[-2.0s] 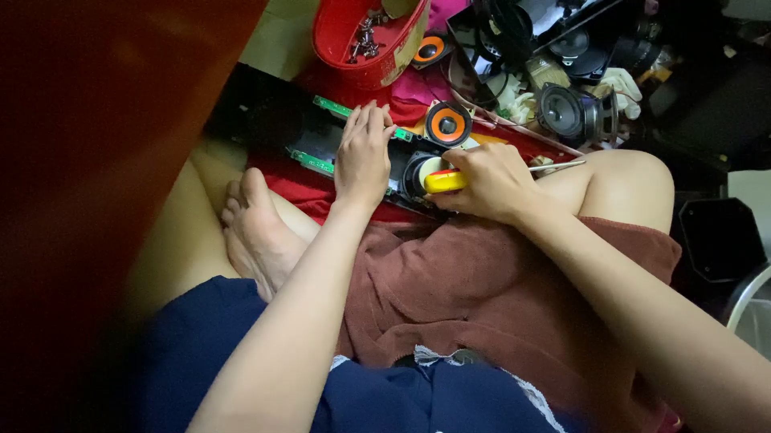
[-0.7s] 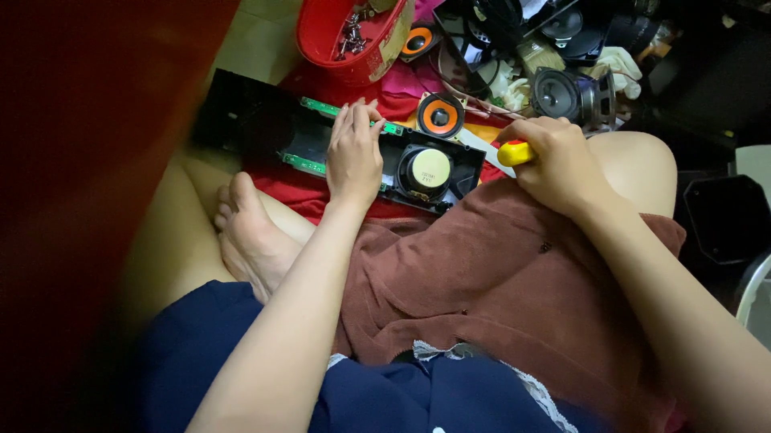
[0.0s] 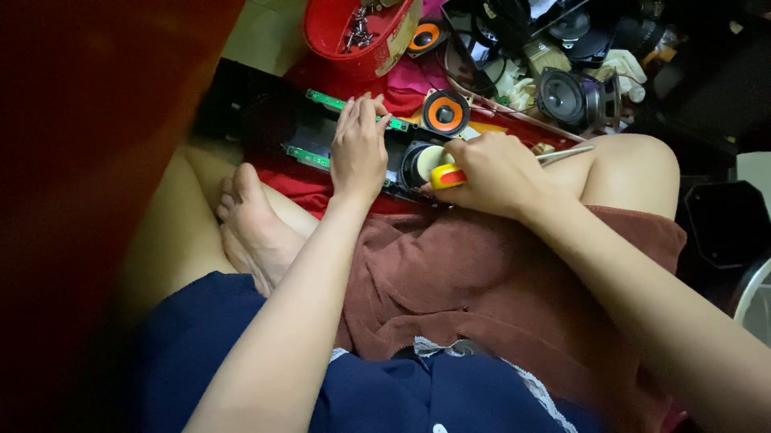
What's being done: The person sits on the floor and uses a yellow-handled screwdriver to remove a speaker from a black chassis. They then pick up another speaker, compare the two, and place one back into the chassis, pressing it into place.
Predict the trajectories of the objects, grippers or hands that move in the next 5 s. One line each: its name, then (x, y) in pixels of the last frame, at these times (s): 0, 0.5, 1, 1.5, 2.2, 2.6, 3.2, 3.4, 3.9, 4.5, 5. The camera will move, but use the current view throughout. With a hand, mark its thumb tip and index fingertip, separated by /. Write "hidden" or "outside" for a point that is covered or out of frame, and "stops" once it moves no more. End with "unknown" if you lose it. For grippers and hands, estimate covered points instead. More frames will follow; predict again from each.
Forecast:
yellow-handled screwdriver: (467, 172) (459, 173) (459, 172) (458, 173) (459, 172) (460, 172) (459, 172) (459, 171) (460, 172) (658, 101) (620, 132)
right hand: (445, 194)/(453, 160) (437, 192)/(454, 161) (439, 191)/(454, 161) (436, 191)/(451, 157) (437, 190)/(453, 156) (439, 191)/(455, 157) (438, 190)/(452, 159) (436, 191)/(451, 158) (435, 191)/(453, 157) (638, 66)/(629, 75) (670, 97)/(650, 93)

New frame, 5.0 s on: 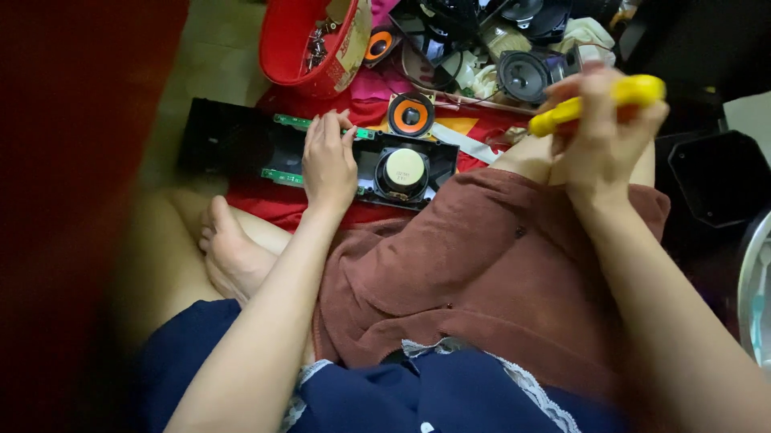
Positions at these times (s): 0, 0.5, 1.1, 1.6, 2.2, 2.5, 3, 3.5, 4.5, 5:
yellow-handled screwdriver: (560, 117) (485, 143) (483, 145) (500, 143) (428, 160) (430, 168) (430, 168) (431, 168) (431, 166) (522, 129)
right hand: (595, 76)/(582, 75) (473, 121)/(475, 128) (470, 125)/(470, 129) (499, 114)/(499, 127) (390, 177)/(397, 143) (402, 198)/(407, 160) (403, 196)/(407, 158) (403, 195)/(406, 160) (404, 194)/(405, 154) (491, 101)/(491, 106)

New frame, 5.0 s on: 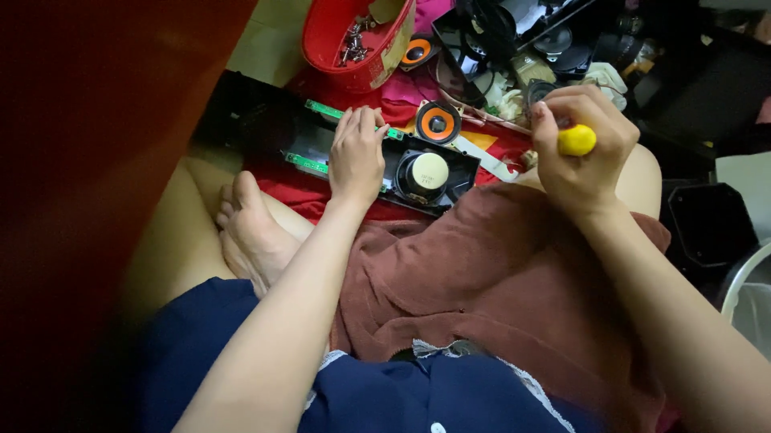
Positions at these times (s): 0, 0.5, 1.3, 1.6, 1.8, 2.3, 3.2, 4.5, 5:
yellow-handled screwdriver: (569, 141) (554, 156) (563, 155) (559, 155) (558, 157) (556, 159) (548, 160) (453, 109) (424, 103)
left hand: (383, 129)/(379, 124) (390, 127)/(377, 129) (381, 166)/(387, 160) (387, 175)/(390, 168) (385, 176)/(390, 165) (390, 174)/(390, 171) (390, 171)/(389, 169) (384, 164)/(380, 166) (385, 162)/(379, 165)
right hand: (542, 110)/(540, 115) (549, 127)/(545, 129) (578, 118)/(562, 125) (573, 118)/(560, 127) (567, 120)/(561, 128) (559, 123)/(556, 130) (546, 127)/(542, 133) (436, 129)/(461, 115) (420, 117)/(431, 100)

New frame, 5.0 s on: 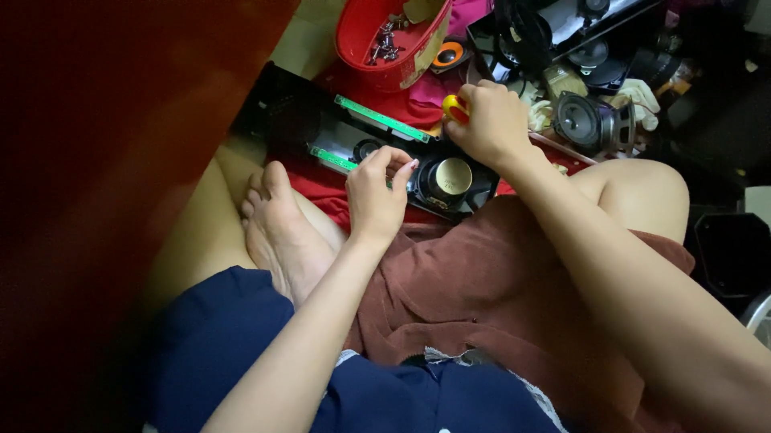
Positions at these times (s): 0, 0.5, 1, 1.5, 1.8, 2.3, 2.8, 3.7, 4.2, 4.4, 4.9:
yellow-handled screwdriver: (455, 108) (457, 114) (462, 134) (483, 155) stops
speaker with cream-topped magnet: (448, 180) (448, 180) (448, 180) (448, 180) (448, 180) (448, 180) (454, 180) (461, 93) (446, 80) (449, 85) (461, 105)
left hand: (417, 164)/(411, 167) (417, 165)/(411, 166) (415, 157)/(407, 164) (433, 173)/(424, 180) (513, 237)/(510, 233) (597, 320)/(596, 315) (453, 265)/(451, 260) (391, 214)/(370, 194) (385, 216)/(374, 193) (389, 215)/(378, 195) (389, 205)/(380, 192)
right hand: (452, 122)/(464, 106) (452, 127)/(463, 109) (451, 140)/(469, 117) (466, 219)/(466, 221) (742, 218)/(710, 239) (658, 221)/(653, 221) (438, 204)/(476, 176) (443, 100)/(487, 77) (437, 81)/(477, 66) (436, 84)/(475, 75) (570, 114)/(584, 141)

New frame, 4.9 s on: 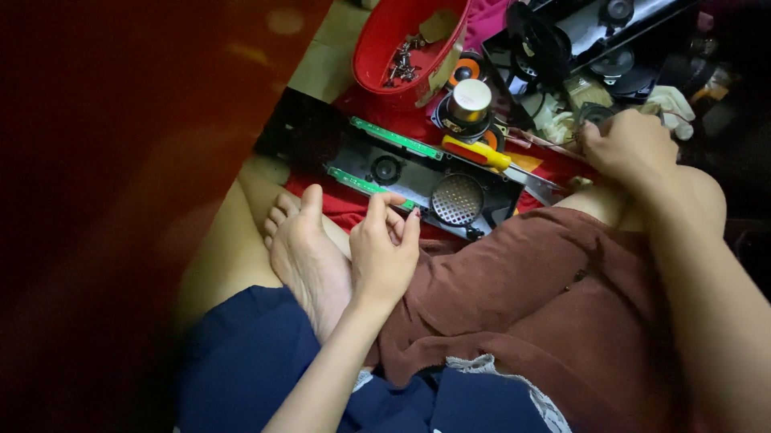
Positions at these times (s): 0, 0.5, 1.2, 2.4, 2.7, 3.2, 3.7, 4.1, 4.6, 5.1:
speaker with dark gray cone: (602, 126) (601, 139) (721, 72) (677, 128) (650, 148) (688, 151) (608, 162) (480, 200) (409, 203) (406, 207)
black speaker chassis with ring bracket: (608, 22) (608, 22) (608, 22) (608, 22) (608, 22) (608, 22) (608, 22) (608, 22) (614, 29) (679, 34)
left hand: (412, 217)/(403, 205) (414, 214)/(404, 202) (423, 223)/(417, 220) (700, 90)/(651, 166) (628, 125)/(622, 167) (645, 115)/(674, 172) (572, 141)/(600, 162) (427, 161)/(452, 170) (366, 198)/(392, 200) (388, 198)/(411, 200)
right hand: (588, 128)/(603, 153) (598, 118)/(611, 138) outside/(758, 95) (700, 115)/(709, 129) (677, 151)/(688, 168) (761, 128)/(752, 143) (729, 113)/(714, 132) (584, 68)/(552, 117) (567, 79)/(566, 93) (641, 76)/(640, 84)

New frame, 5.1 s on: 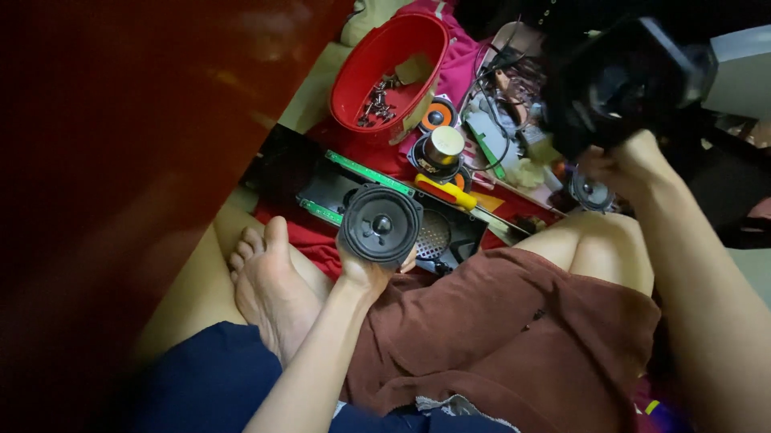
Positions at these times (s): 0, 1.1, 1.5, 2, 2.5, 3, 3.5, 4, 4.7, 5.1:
speaker with dark gray cone: (381, 225) (390, 225) (393, 222) (377, 218) (372, 222) (362, 221) (363, 223) (369, 228) (365, 220) (374, 222)
black speaker chassis with ring bracket: (626, 87) (706, 103) (635, 78) (590, 54) (589, 69) (618, 87) stops
flat black panel: hidden hidden hidden hidden hidden (729, 168) (720, 207) (726, 198) outside (760, 192)
left hand: (363, 215)/(385, 218) (350, 237)/(371, 236) (348, 249)/(368, 245) (341, 249)/(360, 246) (348, 252)/(365, 248) (367, 241)/(383, 238) (377, 239)/(392, 235) (371, 234)/(386, 230) (352, 232)/(366, 226) (398, 211)/(415, 203)
right hand: (595, 119)/(594, 126) (746, 155)/(743, 157) (605, 111)/(609, 125) (556, 91)/(563, 112) (568, 105)/(555, 116) (708, 184)/outside (702, 233)/(741, 239) (704, 215)/(747, 215) (743, 206)/(770, 213) (731, 208)/(770, 216)

